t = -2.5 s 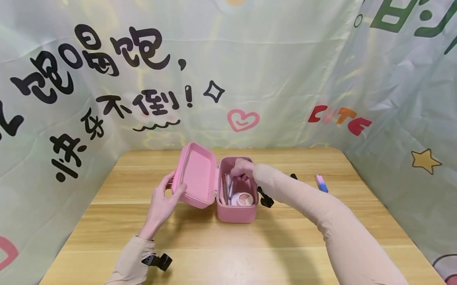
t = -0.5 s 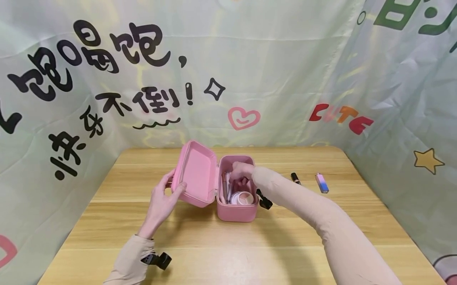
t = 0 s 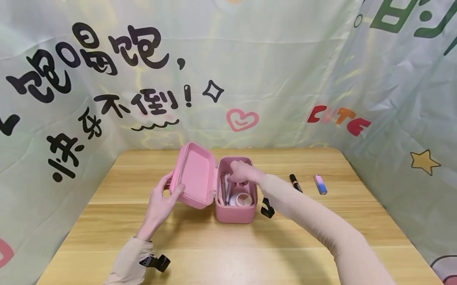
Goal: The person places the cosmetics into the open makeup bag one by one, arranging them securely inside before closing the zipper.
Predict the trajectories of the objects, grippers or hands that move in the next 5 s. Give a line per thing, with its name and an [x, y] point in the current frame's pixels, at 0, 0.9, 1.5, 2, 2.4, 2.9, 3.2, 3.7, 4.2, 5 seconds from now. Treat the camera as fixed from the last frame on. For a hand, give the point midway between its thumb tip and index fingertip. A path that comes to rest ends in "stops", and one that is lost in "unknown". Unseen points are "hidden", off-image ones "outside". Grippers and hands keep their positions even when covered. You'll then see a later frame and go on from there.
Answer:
black cosmetic tube: [296, 184] [296, 184] [296, 183] [296, 182] [296, 182] [295, 180] [295, 179] [287, 174] [282, 166] [265, 154]
right hand: [235, 182] [293, 169] [301, 180] [300, 178] [299, 178] [298, 178] [297, 176] [290, 167] [286, 160] [270, 151]

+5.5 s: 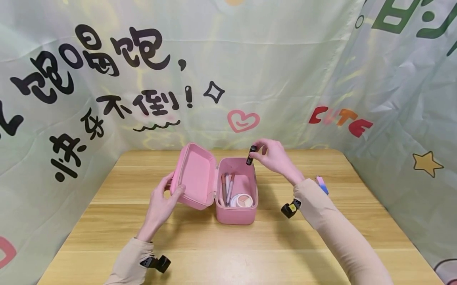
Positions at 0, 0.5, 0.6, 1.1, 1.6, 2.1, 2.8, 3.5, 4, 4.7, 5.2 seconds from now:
black cosmetic tube: [251, 155] [244, 163] [244, 164] [243, 170] stops
right hand: [254, 152] [248, 160] [248, 161] [248, 167] [251, 169] [252, 169] [250, 167] [265, 164] [308, 174] [324, 179] [323, 177]

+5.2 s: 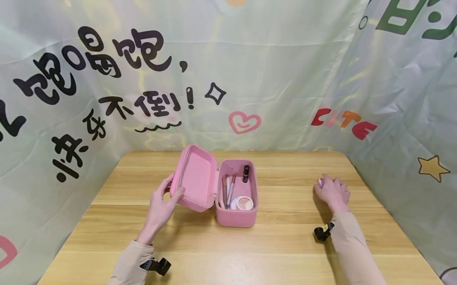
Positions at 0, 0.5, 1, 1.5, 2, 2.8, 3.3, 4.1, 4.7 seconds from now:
pink and blue lipstick tube: [321, 184] [320, 183] [319, 183] [317, 183] [313, 181] [300, 175] [285, 170] [262, 165] [248, 172]
right hand: [325, 180] [323, 181] [324, 181] [323, 181] [317, 177] [306, 167] [291, 165] [266, 162] [250, 169]

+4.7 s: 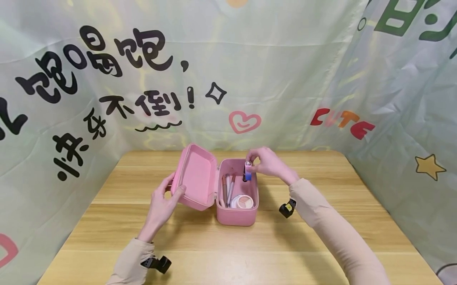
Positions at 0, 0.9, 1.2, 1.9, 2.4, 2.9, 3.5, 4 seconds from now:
right hand: [251, 168] [250, 176] [250, 176] [252, 176] [252, 172] [259, 166] [261, 176] [260, 177]

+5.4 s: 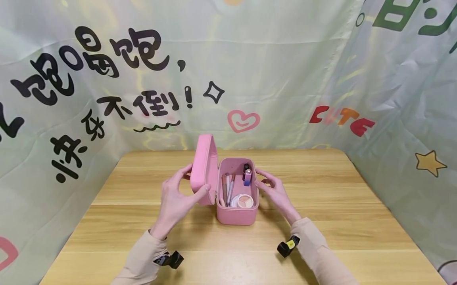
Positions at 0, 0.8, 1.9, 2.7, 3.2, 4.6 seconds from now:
pink makeup case lid: [205, 169] [219, 164] [235, 171] [236, 174] stops
left hand: [205, 176] [226, 179] [252, 192] [254, 197] [254, 199] [216, 180]

